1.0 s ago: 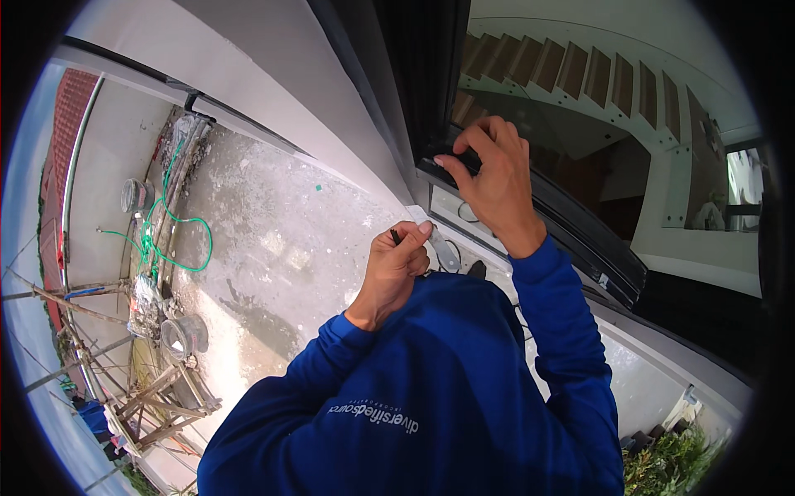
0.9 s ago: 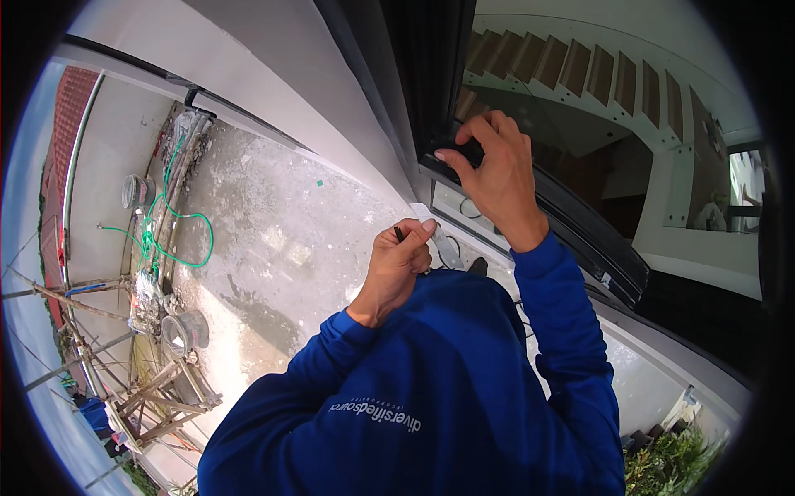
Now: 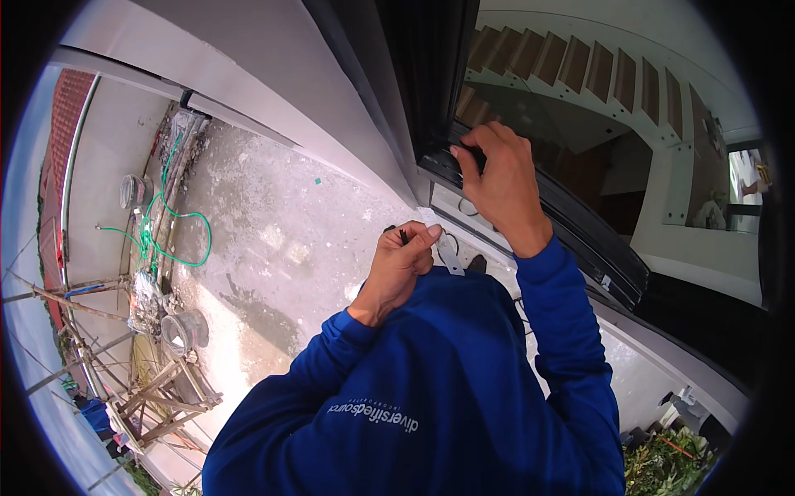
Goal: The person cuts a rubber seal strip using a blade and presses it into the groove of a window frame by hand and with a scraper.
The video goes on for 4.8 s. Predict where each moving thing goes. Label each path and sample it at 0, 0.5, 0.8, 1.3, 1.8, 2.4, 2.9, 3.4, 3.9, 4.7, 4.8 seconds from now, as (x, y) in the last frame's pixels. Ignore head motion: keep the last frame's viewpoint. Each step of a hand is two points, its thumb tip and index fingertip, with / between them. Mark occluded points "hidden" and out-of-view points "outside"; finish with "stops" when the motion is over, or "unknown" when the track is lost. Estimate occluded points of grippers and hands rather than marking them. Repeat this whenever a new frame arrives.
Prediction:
right hand: (455, 151)/(468, 146) (448, 147)/(466, 144) (438, 151)/(464, 146) (443, 144)/(465, 144) (440, 143)/(463, 143) (441, 153)/(462, 143) (441, 144)/(462, 141) (440, 146)/(460, 139) (443, 144)/(458, 139) (442, 150)/(453, 134) (443, 148)/(454, 134)

